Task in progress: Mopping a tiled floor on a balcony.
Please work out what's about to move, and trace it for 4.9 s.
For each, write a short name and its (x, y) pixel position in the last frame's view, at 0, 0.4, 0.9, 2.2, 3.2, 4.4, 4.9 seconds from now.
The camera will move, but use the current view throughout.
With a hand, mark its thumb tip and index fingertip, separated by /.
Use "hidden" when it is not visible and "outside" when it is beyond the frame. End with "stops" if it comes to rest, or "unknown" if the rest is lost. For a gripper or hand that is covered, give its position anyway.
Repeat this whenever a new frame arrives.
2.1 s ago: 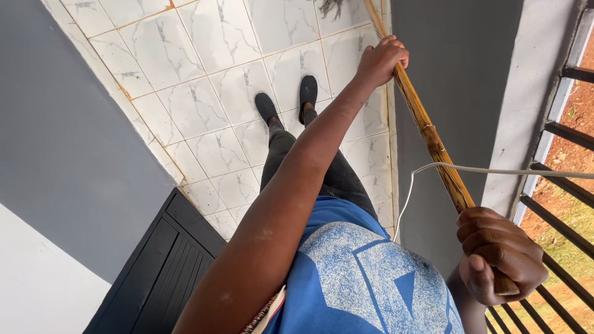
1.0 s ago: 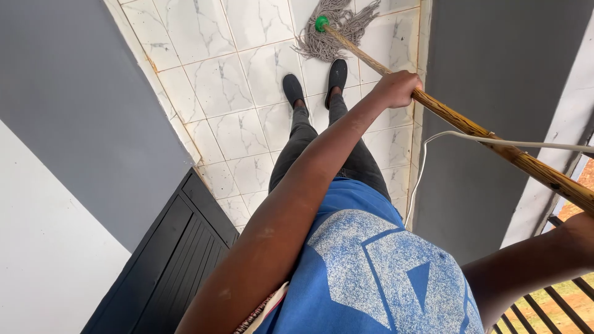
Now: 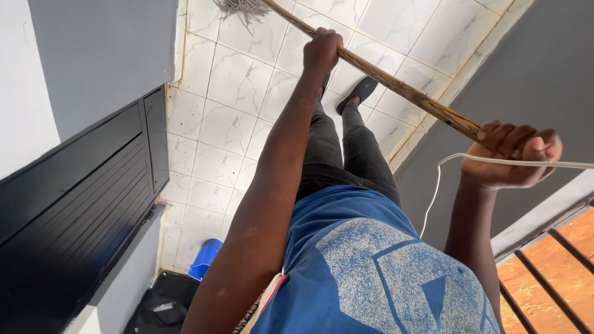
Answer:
string mop with wooden handle: (347, 56) (309, 52) (331, 85) (359, 107) (373, 138) (458, 206) (400, 185)
left hand: (336, 45)/(341, 44) (304, 42)/(306, 43) (324, 77)/(328, 77) (349, 104)/(353, 100) (356, 119)/(357, 111) (440, 191)/(444, 191) (391, 173)/(396, 173)
right hand: (546, 138)/(529, 155) (499, 87)/(495, 104) (519, 140)/(522, 159) (565, 193)/(539, 208) (518, 254)/(507, 261) outside outside/(481, 332)

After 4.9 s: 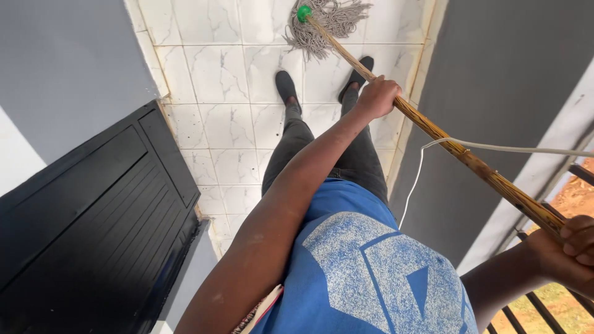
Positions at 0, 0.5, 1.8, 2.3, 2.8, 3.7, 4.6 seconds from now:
string mop with wooden handle: (404, 106) (352, 85) (390, 127) (416, 69) (397, 35) (242, 90) (251, 130)
left hand: (392, 100)/(398, 97) (342, 77)/(347, 74) (380, 123)/(382, 119) (415, 56)/(418, 57) (387, 16)/(391, 21) (250, 75)/(250, 73) (269, 114)/(271, 116)
right hand: outside/(589, 261) (560, 194)/(537, 200) unknown

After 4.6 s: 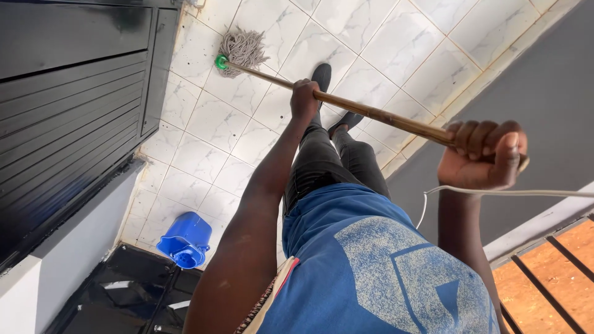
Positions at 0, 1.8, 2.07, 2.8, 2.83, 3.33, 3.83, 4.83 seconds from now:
string mop with wooden handle: (325, 96) (358, 173) (337, 177) (330, 156) (328, 154) (303, 116) (277, 104) (296, 188)
left hand: (313, 92)/(315, 94) (359, 154)/(363, 157) (339, 158)/(342, 161) (337, 131)/(340, 134) (337, 127)/(340, 131) (311, 88)/(315, 88) (287, 66)/(286, 64) (296, 154)/(294, 157)
right hand: (505, 140)/(488, 154) outside/(447, 326) (440, 314)/(429, 315) (396, 310)/(385, 307) (393, 311)/(382, 307) (362, 250)/(364, 254) (319, 236)/(329, 234) (349, 327)/(353, 322)

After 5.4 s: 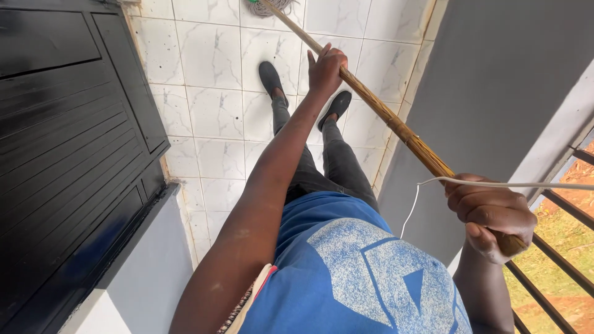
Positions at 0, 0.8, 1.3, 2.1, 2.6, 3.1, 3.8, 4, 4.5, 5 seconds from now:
string mop with wooden handle: (350, 79) (409, 111) (374, 136) (290, 127) (359, 151) (390, 105) (337, 59) (311, 65) (315, 107) (373, 108)
left hand: (342, 69)/(343, 71) (389, 100)/(395, 101) (356, 131)/(362, 128) (276, 130)/(279, 124) (347, 153)/(352, 147) (384, 89)/(395, 83) (333, 48)/(337, 47) (309, 58)/(311, 57) (314, 101)/(319, 102) (363, 102)/(364, 102)
right hand: (468, 230)/(469, 232) (523, 280)/(502, 288) (503, 312)/(468, 299) (464, 193)/(447, 207) unknown

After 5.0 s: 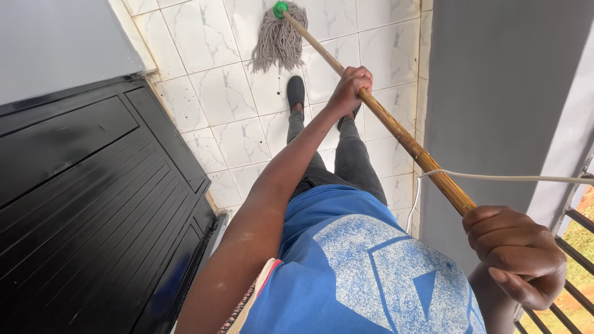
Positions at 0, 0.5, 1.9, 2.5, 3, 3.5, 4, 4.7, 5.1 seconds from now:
string mop with wooden handle: (369, 100) (466, 64) (441, 164) (381, 123) (347, 108) (354, 113) (382, 99) (299, 100) (238, 104)
left hand: (366, 94)/(367, 94) (445, 57)/(445, 57) (394, 141)/(397, 144) (373, 120)/(376, 119) (337, 104)/(340, 102) (345, 101)/(346, 95) (368, 86)/(373, 82) (307, 77)/(310, 75) (251, 67)/(255, 67)
right hand: (495, 277)/(500, 273) (585, 232)/(581, 236) outside unknown

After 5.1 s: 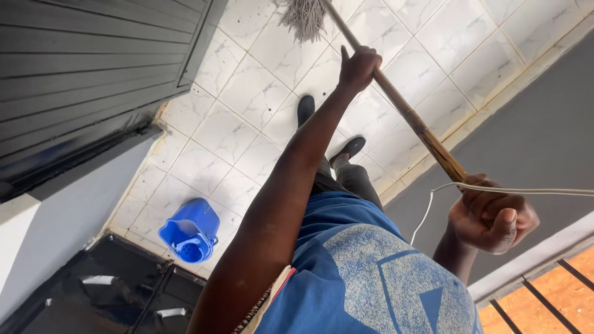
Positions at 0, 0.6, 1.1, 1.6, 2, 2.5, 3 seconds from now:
string mop with wooden handle: (383, 82) (377, 63) (317, 70) (295, 128) (330, 109) (387, 52) (319, 89)
left hand: (374, 62)/(377, 65) (363, 53)/(368, 54) (310, 66)/(312, 64) (291, 117)/(292, 118) (332, 89)/(330, 91) (366, 44)/(372, 43) (309, 82)/(311, 84)
right hand: (517, 212)/(497, 223) outside/(569, 152) (546, 36)/(536, 59) (427, 137)/(435, 144) (482, 232)/(485, 228) unknown

